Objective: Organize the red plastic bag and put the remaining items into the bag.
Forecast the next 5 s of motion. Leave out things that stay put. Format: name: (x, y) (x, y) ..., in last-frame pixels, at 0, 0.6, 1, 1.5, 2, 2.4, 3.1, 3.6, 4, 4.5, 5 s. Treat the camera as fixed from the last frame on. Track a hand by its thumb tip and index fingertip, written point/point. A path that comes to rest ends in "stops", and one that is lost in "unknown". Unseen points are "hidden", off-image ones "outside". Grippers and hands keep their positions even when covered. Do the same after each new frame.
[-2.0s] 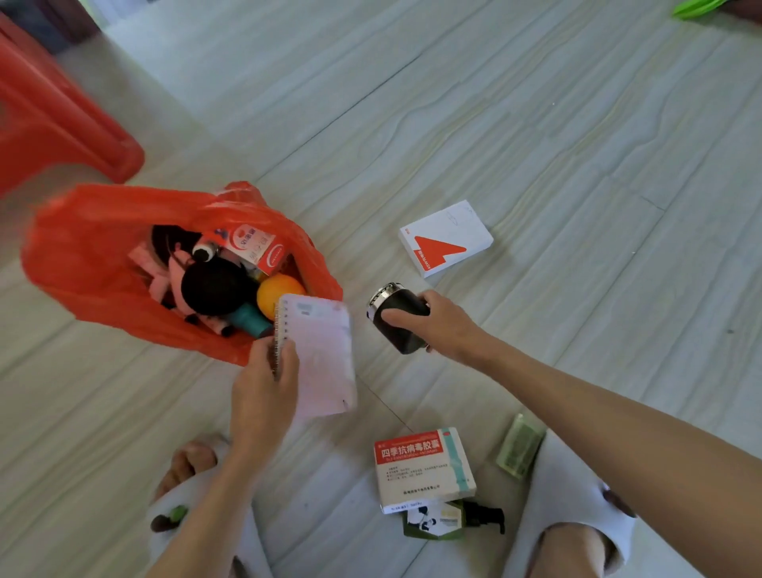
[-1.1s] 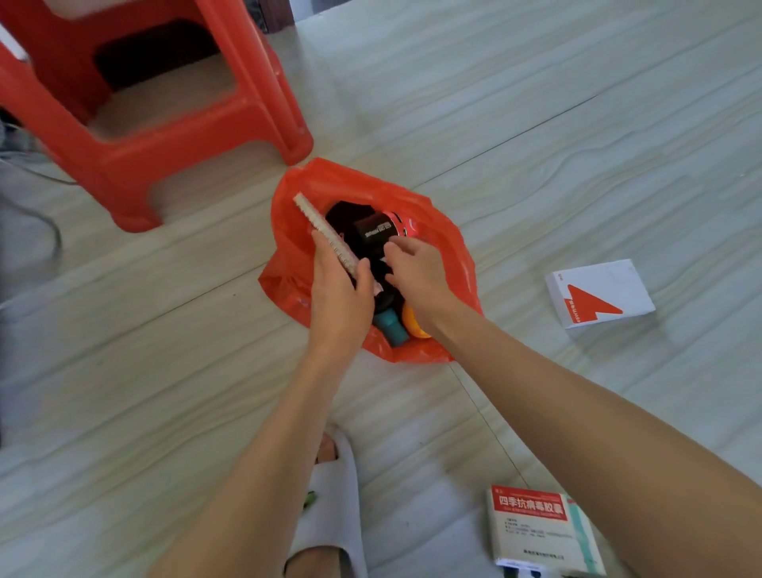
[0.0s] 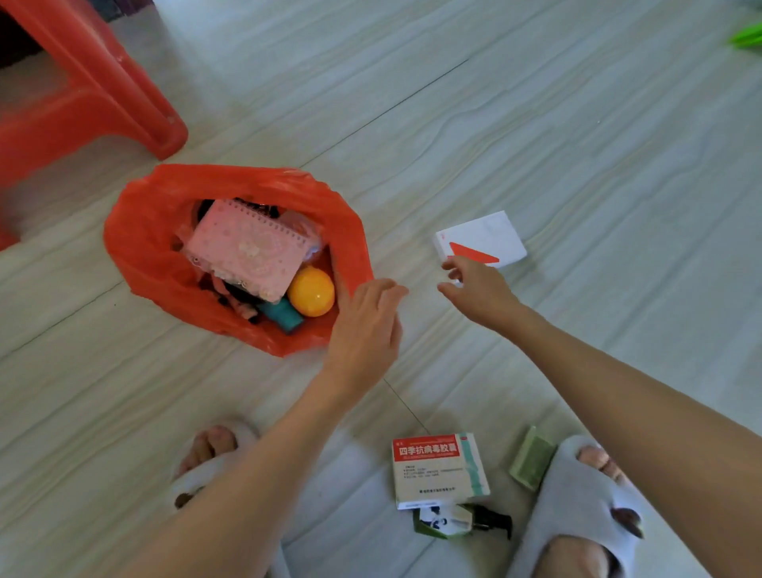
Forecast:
red plastic bag: (238, 257) (238, 257) (238, 257) (238, 257) (238, 257) (238, 257) (238, 257) (263, 265) (290, 274) (297, 282) (300, 282)
white box with red arrow logo: (480, 243) (480, 243) (471, 256) (469, 322) (416, 329) (312, 247) (297, 245) (299, 239) (335, 240) (356, 250) (366, 258)
medicine box with red and teal stripes: (439, 468) (439, 468) (439, 468) (453, 464) (358, 360) (263, 252) (239, 237) (238, 237) (279, 233) (311, 236) (321, 226)
left hand: (392, 316)/(401, 293) (440, 344)/(437, 279) (423, 335)/(428, 288) (462, 520)/(452, 431) (382, 391)/(345, 348) (264, 241)/(255, 247) (277, 260)/(232, 267) (258, 232)/(251, 243) (303, 229)/(268, 238) (339, 248)/(314, 260) (346, 255)/(327, 226)
right hand: (438, 282)/(443, 265) (505, 282)/(494, 236) (465, 283)/(479, 230) (450, 347)/(485, 289) (400, 324)/(414, 337) (289, 210)/(308, 237) (348, 243)/(378, 235) (378, 247)/(373, 262) (407, 257)/(411, 279) (427, 266)/(422, 285) (426, 287)/(426, 278)

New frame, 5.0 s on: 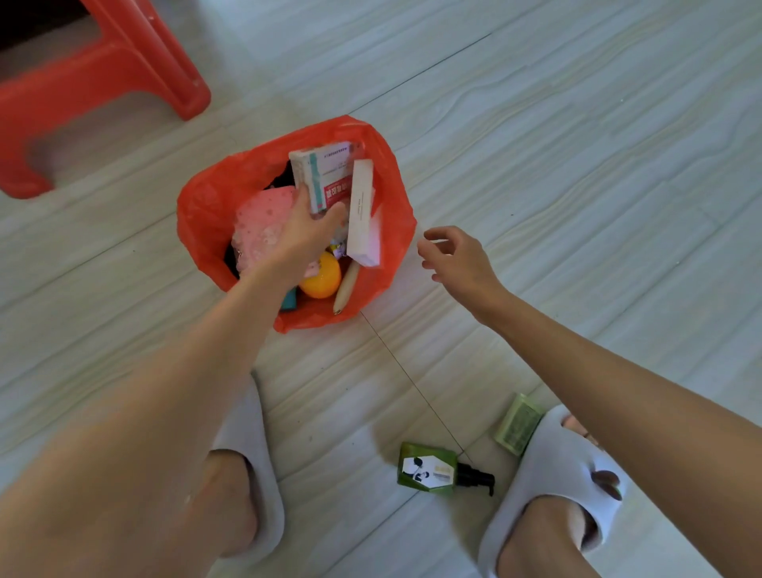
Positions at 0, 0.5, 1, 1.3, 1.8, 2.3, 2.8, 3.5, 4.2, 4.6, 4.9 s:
red plastic bag: (298, 222) (298, 222) (298, 222) (298, 222) (298, 222) (298, 222) (300, 213) (294, 224) (287, 225) (262, 219) (266, 192)
green pump bottle with panda label: (432, 470) (432, 470) (438, 472) (437, 469) (405, 373) (284, 238) (250, 197) stops
small translucent green case: (519, 424) (519, 424) (509, 429) (507, 432) (467, 373) (334, 222) (288, 184) (302, 188) stops
left hand: (343, 202)/(327, 176) (376, 287)/(352, 259) (438, 495)/(452, 437) (432, 476)/(441, 431) (414, 395)/(400, 360) (301, 239)/(296, 254) (226, 204)/(201, 175) (201, 134)/(198, 136) (226, 204)/(212, 190) (70, 214)/(87, 191) (126, 80)/(128, 82)
right hand: (418, 236)/(421, 232) (424, 284)/(431, 266) (510, 437)/(506, 398) (507, 441)/(516, 410) (452, 369)/(476, 371) (330, 205)/(342, 234) (285, 203)/(287, 194) (368, 154)/(387, 141) (381, 202)/(388, 203) (408, 195)/(426, 193) (356, 87)/(368, 155)

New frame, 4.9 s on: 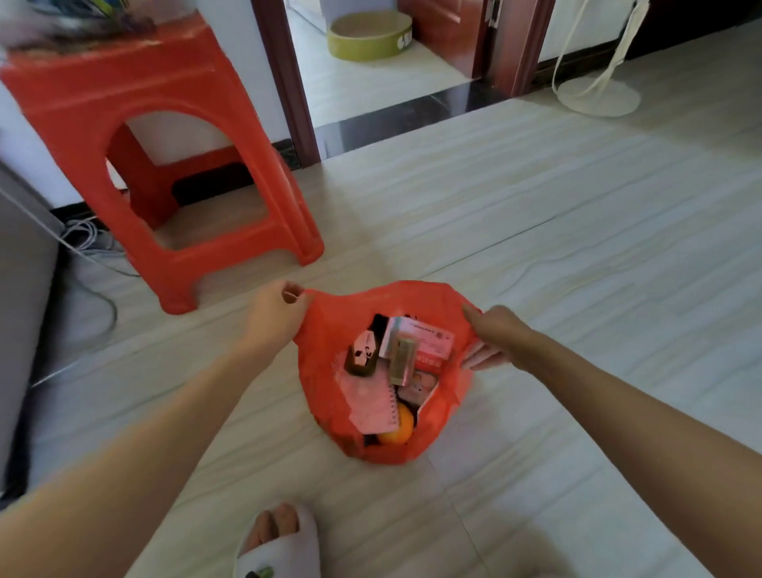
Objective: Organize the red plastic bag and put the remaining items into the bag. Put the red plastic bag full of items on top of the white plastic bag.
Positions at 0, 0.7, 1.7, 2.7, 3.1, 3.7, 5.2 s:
red plastic bag: (383, 369) (335, 196) hidden hidden outside hidden outside
left hand: (310, 291)/(310, 292) (169, 169)/(163, 156) unknown
right hand: (460, 299)/(463, 346) (448, 114)/(487, 91) unknown

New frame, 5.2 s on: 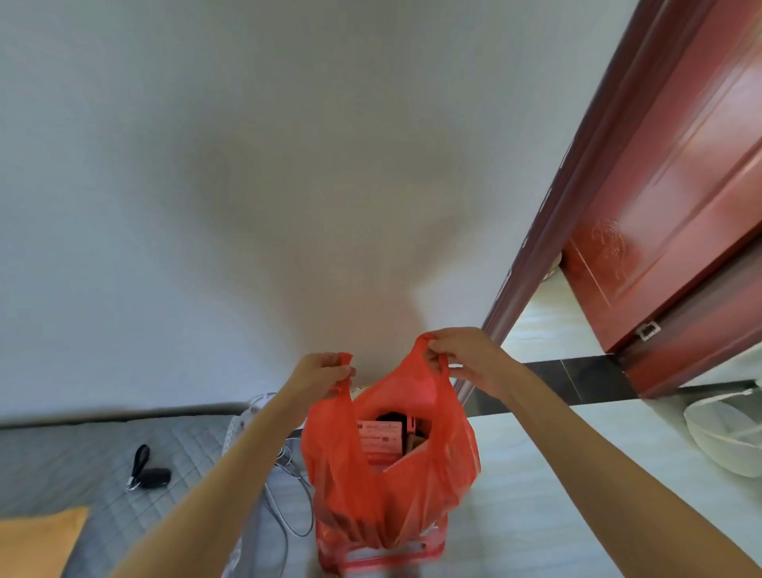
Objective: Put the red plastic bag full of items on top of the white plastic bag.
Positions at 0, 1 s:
left hand: (346, 371)/(352, 361) (341, 366)/(344, 378)
right hand: (430, 350)/(420, 346) (415, 348)/(411, 343)

